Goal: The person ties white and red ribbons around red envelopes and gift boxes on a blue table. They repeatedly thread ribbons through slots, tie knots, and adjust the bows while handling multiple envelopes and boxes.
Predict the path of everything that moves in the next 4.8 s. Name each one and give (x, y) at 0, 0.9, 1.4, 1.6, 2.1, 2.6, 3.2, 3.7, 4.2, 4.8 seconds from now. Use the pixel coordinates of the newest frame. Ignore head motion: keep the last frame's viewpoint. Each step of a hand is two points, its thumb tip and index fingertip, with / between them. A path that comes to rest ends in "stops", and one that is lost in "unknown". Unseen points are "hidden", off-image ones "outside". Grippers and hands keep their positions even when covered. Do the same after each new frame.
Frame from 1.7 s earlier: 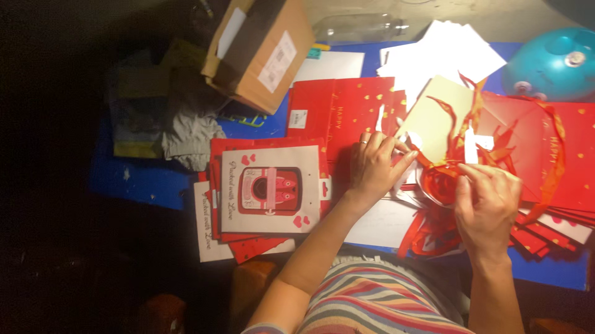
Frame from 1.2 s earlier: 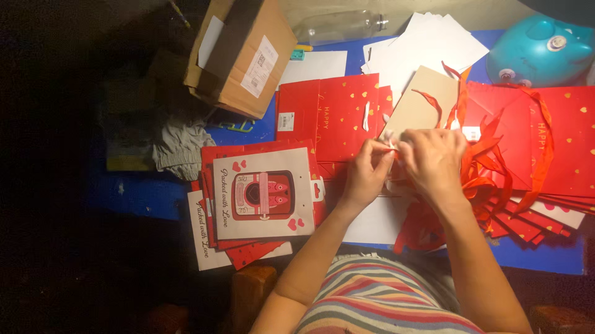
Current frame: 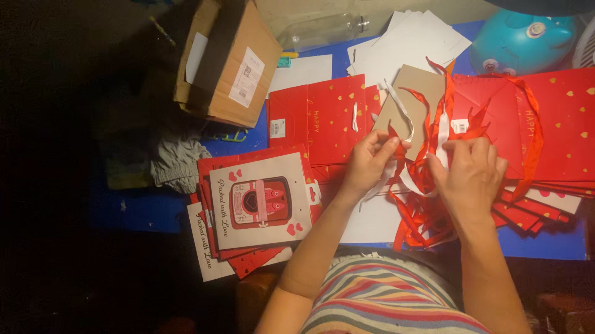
bunch of red and white ribbons: (430, 172) (446, 168) (455, 175) (456, 174) (439, 175) (443, 166) (475, 157) (495, 146) (472, 142) (472, 142)
red gift bag with gold hearts: (319, 122) (319, 122) (319, 122) (319, 122) (319, 122) (319, 122) (319, 122) (319, 122) (319, 122) (360, 127)
white ribbon handle: (355, 117) (355, 117) (355, 117) (355, 117) (355, 117) (355, 117) (355, 117) (355, 117) (372, 132) (394, 152)
left hand: (394, 137)/(401, 137) (360, 138)/(364, 132) (379, 141)/(381, 139) (383, 146)/(380, 141) (395, 136)/(395, 124) (394, 149)/(406, 134) (438, 145)/(454, 130) (443, 107)/(455, 91) (374, 112)/(359, 93) (393, 172)/(388, 166)
right hand: (436, 156)/(447, 153) (415, 137)/(411, 130) (388, 153)/(410, 139) (389, 153)/(398, 141) (441, 152)/(496, 119) (456, 149)/(446, 130) (497, 144)/(506, 129) (451, 152)/(465, 133) (404, 161)/(402, 147) (407, 155)/(403, 132)

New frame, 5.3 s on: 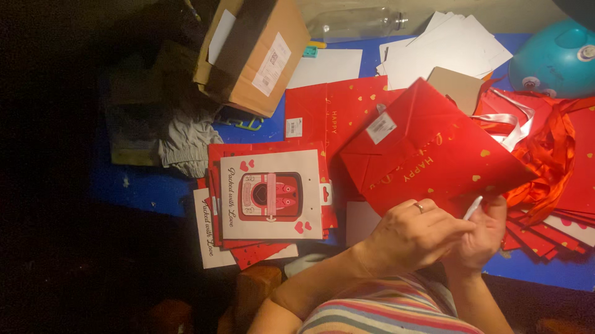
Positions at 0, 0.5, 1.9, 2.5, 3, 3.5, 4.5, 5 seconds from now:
red gift bag with gold hearts: (430, 158) (353, 188) (351, 186) (350, 196) stops
white ribbon handle: (472, 209) (394, 190) (392, 198) (381, 211) (384, 210) (386, 207) (383, 202) (383, 196)
left hand: (456, 242)/(469, 227) (397, 198)/(381, 177) (395, 198)/(387, 195) (382, 204)/(376, 203) (380, 207)/(373, 208) (396, 197)/(393, 189) (382, 182)/(378, 180) (384, 186)/(377, 174)
right hand: (474, 205)/(479, 187) (412, 197)/(413, 176) (404, 195)/(398, 176) (396, 202)/(405, 214) (419, 211)/(411, 205) (407, 201)/(403, 194) stops

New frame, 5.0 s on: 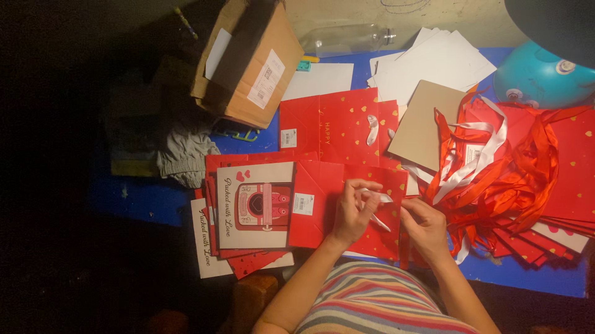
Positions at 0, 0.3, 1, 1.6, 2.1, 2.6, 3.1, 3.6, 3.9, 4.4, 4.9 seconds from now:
red gift bag with gold hearts: (346, 208) (346, 208) (348, 208) (349, 209) (348, 208) (351, 208) (356, 182) (349, 180) stops
white ribbon handle: (377, 204) (384, 206) (375, 200) (385, 208) (381, 212) (357, 209) (370, 155) (368, 153) (367, 157) (356, 175) (364, 180)
left hand: (379, 194)/(371, 183) (390, 206)/(387, 199) (379, 196)/(378, 189) (387, 205)/(385, 198) (386, 205)/(384, 199) (360, 193)/(358, 187) (402, 228)/(389, 206) (382, 204)/(379, 201) (385, 204)/(379, 205) stops
right hand: (400, 210)/(397, 202) (400, 210)/(398, 202) (402, 209)/(398, 200) (402, 205)/(401, 197) (401, 204)/(401, 199) (412, 201)/(405, 197) (413, 190)/(408, 184) (387, 212)/(388, 199) (385, 207)/(387, 199) (410, 201)/(411, 194) (404, 199)/(406, 195)

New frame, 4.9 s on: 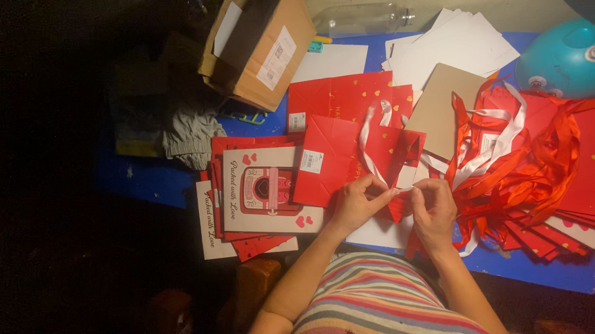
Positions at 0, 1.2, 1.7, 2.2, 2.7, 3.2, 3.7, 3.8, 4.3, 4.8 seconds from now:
white ribbon handle: (372, 169) (415, 192) (431, 198) (425, 210) (410, 211) stops
left hand: (395, 192)/(385, 193) (395, 192)/(385, 193) (395, 192)/(385, 192) (395, 194)/(386, 174) (393, 200)/(392, 191) (385, 198)/(390, 188) (387, 193)/(384, 186) (386, 194)/(388, 186) (384, 196)/(388, 187) (385, 195)/(384, 192)
right hand: (411, 189)/(414, 185) (420, 193)/(431, 180) (415, 189)/(418, 188) (410, 191)/(414, 189) (400, 201)/(401, 192) (398, 199)/(401, 194) (403, 206)/(401, 190) stops

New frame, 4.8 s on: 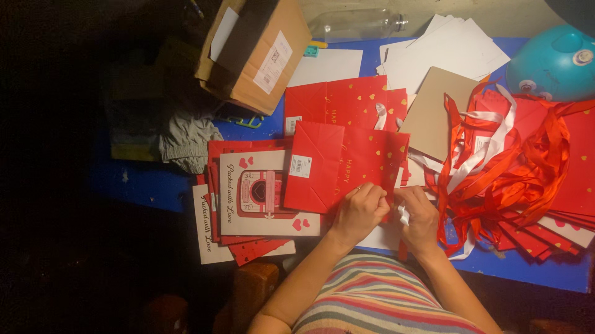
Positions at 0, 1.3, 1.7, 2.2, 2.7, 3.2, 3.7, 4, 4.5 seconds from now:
red gift bag with gold hearts: (346, 173) (344, 172) (354, 177) (386, 167) (358, 172) (355, 175) stops
white ribbon handle: (403, 214) (446, 187) hidden hidden hidden hidden hidden hidden hidden
white ribbon handle: hidden hidden hidden hidden (403, 187) (394, 194) (393, 202) (388, 203) (385, 194)
left hand: (382, 197)/(380, 195) (371, 192)/(366, 186) (377, 202)/(377, 195) (398, 230)/(398, 229) (402, 187)/(399, 170) (396, 190)/(389, 188) (393, 196)/(390, 193) (390, 196)/(387, 194) (381, 194)/(377, 195)
right hand: (400, 209)/(394, 191) (434, 188)/(444, 172) (401, 199)/(394, 190) (419, 186)/(417, 179) (411, 193)/(407, 182) (403, 189)/(395, 182) (409, 190)/(410, 191) (406, 193)/(397, 184) (409, 190)/(402, 185)

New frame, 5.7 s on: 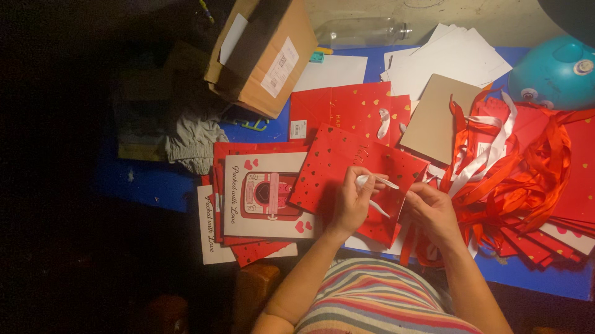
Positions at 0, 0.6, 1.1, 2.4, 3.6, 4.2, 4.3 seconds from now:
white ribbon handle: (366, 183) (377, 192) (378, 195) (383, 194) (362, 141) (362, 151) (362, 151)
left hand: (377, 177)/(375, 173) (389, 185)/(385, 176) (394, 185)/(390, 179) (396, 189)/(393, 185) (399, 199)/(391, 195) (401, 203)/(383, 197) (400, 202)/(383, 198)
right hand: (411, 193)/(402, 193) (409, 194)/(402, 192) (408, 192)/(403, 191) (409, 188)/(403, 187) (428, 182)/(419, 168) (403, 207)/(401, 192) (402, 205)/(404, 187)

